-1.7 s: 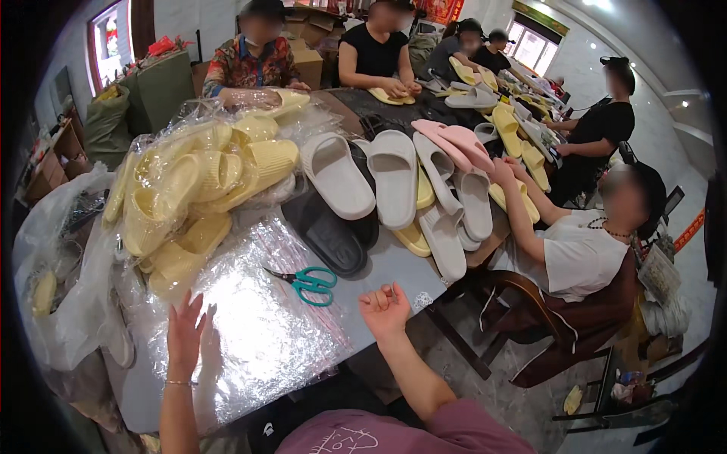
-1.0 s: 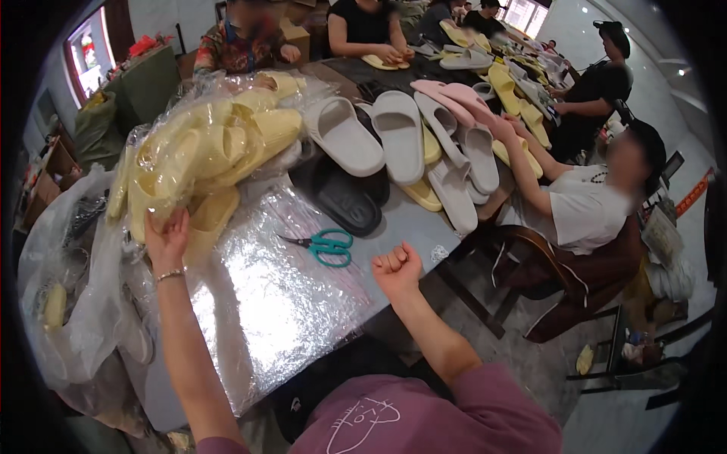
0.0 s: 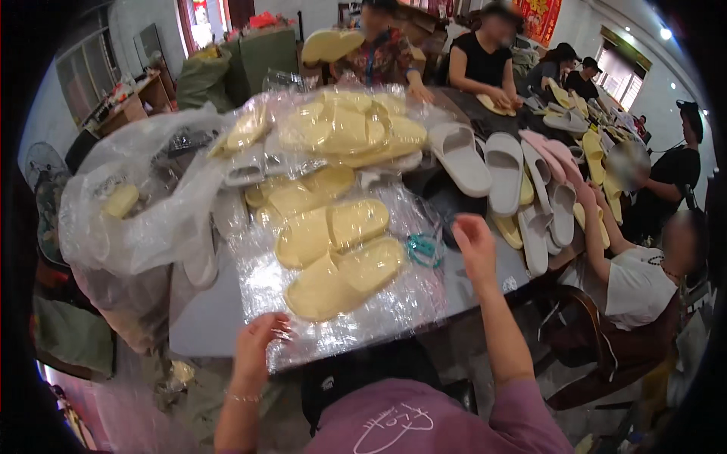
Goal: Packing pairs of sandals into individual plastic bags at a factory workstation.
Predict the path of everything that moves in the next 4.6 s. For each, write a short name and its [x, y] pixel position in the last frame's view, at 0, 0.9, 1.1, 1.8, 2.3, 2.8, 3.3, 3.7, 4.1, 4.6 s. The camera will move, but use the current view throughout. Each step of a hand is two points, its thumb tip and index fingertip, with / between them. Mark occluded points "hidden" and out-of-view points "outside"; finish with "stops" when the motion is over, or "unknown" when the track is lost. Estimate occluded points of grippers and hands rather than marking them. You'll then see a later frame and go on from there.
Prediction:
pair of yellow slide sandals: [337, 258] [348, 257] [345, 256] [331, 267] [342, 255] [513, 227] [353, 272] [379, 252] [382, 255] [326, 291]
clear plastic sandal bag: [344, 263] [357, 261] [354, 261] [343, 275] [343, 272] [333, 279] [324, 267] [320, 279] [324, 281] [335, 273]
left hand: [270, 321]/[284, 319] [285, 265]/[280, 277] [268, 251]/[262, 257] [260, 270]/[262, 282] [235, 272]/[244, 283] [235, 273]/[234, 268] [300, 332]/[283, 301] [259, 246]/[237, 230] [251, 245]/[243, 225] [279, 329]/[268, 298]
right hand: [454, 229]/[456, 219] [414, 250]/[419, 257] [427, 225]/[423, 241] [361, 276]/[346, 251] [333, 277]/[332, 258] [520, 235]/[522, 210] [353, 271]/[355, 265] [378, 255]/[385, 245] [383, 259]/[387, 246] [325, 299]/[320, 287]

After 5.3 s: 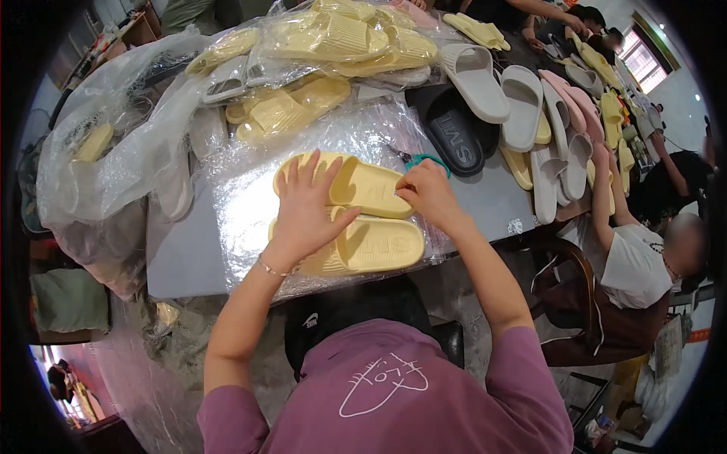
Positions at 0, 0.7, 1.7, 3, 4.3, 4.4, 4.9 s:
pair of yellow slide sandals: [344, 215] [344, 215] [344, 215] [350, 223] [550, 98] [559, 91] [558, 90]
left hand: [347, 208]/[334, 161] [346, 212]/[340, 169] [344, 212]/[339, 171] [333, 230]/[320, 188] [328, 88]/[329, 50] [336, 61]/[345, 33] [331, 62]/[336, 46]
right hand: [401, 194]/[402, 191] [400, 199]/[402, 196] [398, 199]/[402, 196] [342, 234]/[348, 219] [561, 101]/[575, 100] [564, 104]/[578, 93] [414, 162]/[414, 142]

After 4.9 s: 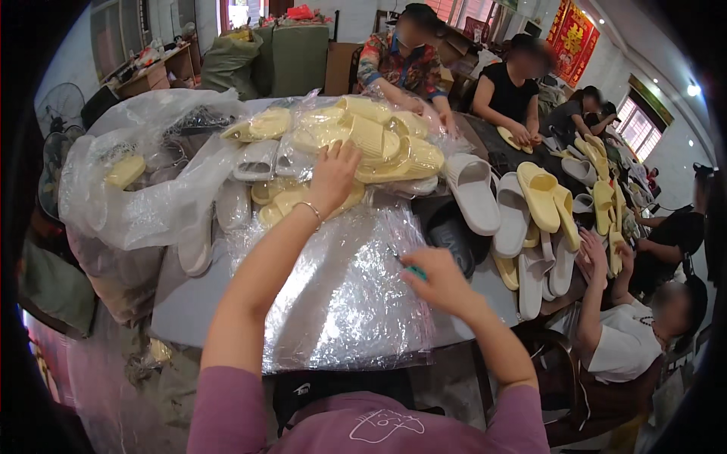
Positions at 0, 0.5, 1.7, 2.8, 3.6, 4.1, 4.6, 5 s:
pair of yellow slide sandals: [346, 133] [344, 133] [318, 289] [302, 315] [481, 316] [312, 303] [374, 290] [376, 293]
clear plastic sandal bag: [344, 133] [339, 133] [324, 295] [324, 322] [324, 303] [326, 306] [315, 300] [345, 285]
left hand: [350, 168]/[357, 153] [377, 164]/[383, 151] [255, 319]/[261, 329] [242, 323]/[238, 301] [262, 329]/[248, 300] [280, 309]/[266, 274] [283, 270]/[281, 241] [266, 298]/[260, 267]
right hand: [410, 272]/[412, 254] [416, 299]/[411, 292] [370, 238]/[374, 234] [382, 303]/[370, 294] [484, 318]/[488, 300] [317, 302]/[322, 294] [377, 289]/[385, 281] [372, 293]/[376, 289]

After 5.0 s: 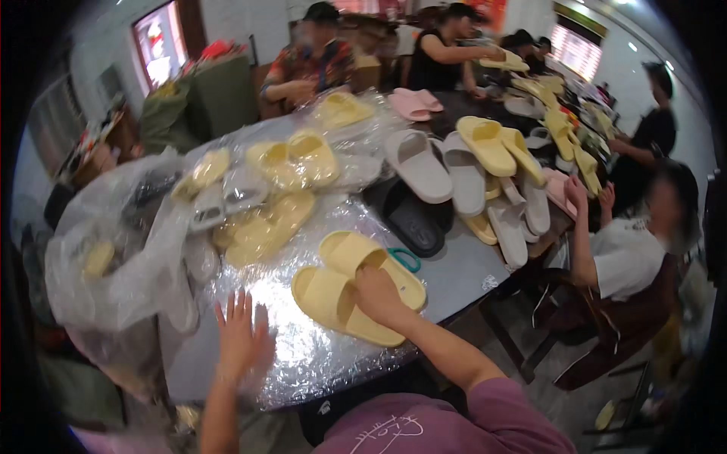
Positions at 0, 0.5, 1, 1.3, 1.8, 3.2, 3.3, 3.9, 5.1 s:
pair of yellow slide sandals: [357, 287] [332, 313] [344, 304] [344, 304] [344, 304] [325, 302] [327, 304] [336, 293] [327, 303]
left hand: [259, 326]/[244, 299] [257, 339]/[246, 317] [306, 326]/[294, 292] [326, 317]/[317, 280] [313, 308]/[309, 276] [324, 331]/[320, 317] [334, 337]/[331, 325] [360, 321]/[358, 297] [343, 329]/[341, 305]
right hand: [355, 289]/[357, 283] [310, 314]/[313, 302] [407, 269]/[412, 255] [404, 275]/[409, 260] [402, 277]/[405, 261] [368, 297]/[367, 289] [352, 311]/[350, 304] [388, 289]/[387, 285] [363, 300]/[362, 296]

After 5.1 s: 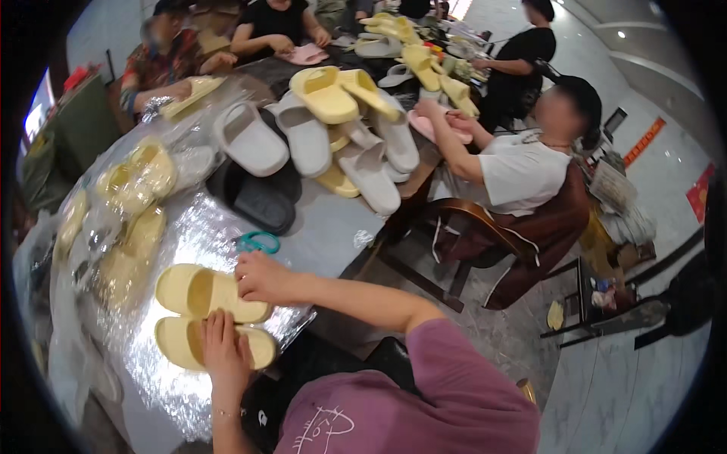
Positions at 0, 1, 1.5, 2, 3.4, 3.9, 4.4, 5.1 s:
pair of yellow slide sandals: [212, 318] [212, 318] [212, 318] [212, 318] [360, 104] [406, 102] [406, 118] [406, 118]
left hand: [239, 338]/[227, 315] [242, 340]/[230, 315] [244, 341]/[229, 316] [244, 337]/[230, 313] [177, 379]/[154, 363] [167, 386]/[137, 377] [144, 383]/[129, 389] [149, 371]/[149, 376]
right hand: [246, 301]/[244, 297] [248, 302]/[245, 297] [249, 303]/[250, 297] [358, 227]/[359, 227] [390, 114]/[398, 113] [421, 90]/[426, 94] [411, 99]/[410, 96] [270, 256]/[266, 235]

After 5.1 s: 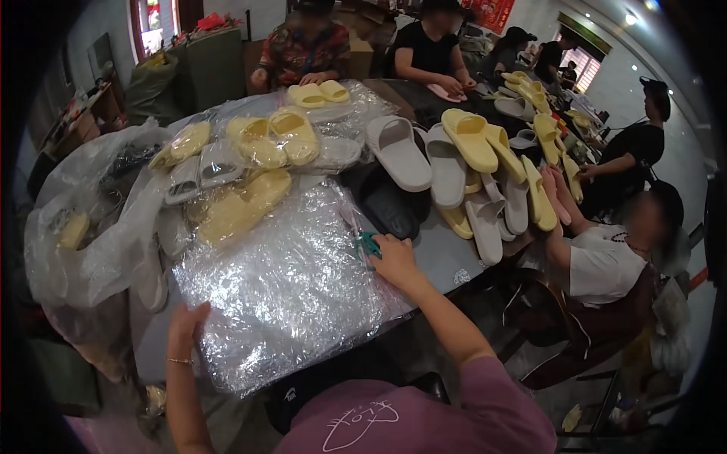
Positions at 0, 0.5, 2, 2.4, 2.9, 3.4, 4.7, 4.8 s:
teal-handled scissors: [368, 242] [416, 271] [440, 256] stops
stack of clear plastic bags: [284, 289] [289, 289] [292, 288] [304, 290] [320, 289] [273, 186] [293, 285] [296, 285]
left hand: [204, 306]/[200, 310] [202, 308]/[202, 303] [200, 314]/[203, 307] [219, 335]/[221, 326] [201, 326]/[194, 322] [193, 260]/[179, 243] [213, 304]/[212, 301] [214, 303]/[212, 298]
right hand: [371, 258]/[374, 240] [425, 288]/[427, 268] [350, 264]/[358, 248] [356, 269]/[356, 257] [372, 279]/[366, 265] [367, 230]/[373, 188] [359, 252]/[360, 250] [360, 251]/[362, 249]

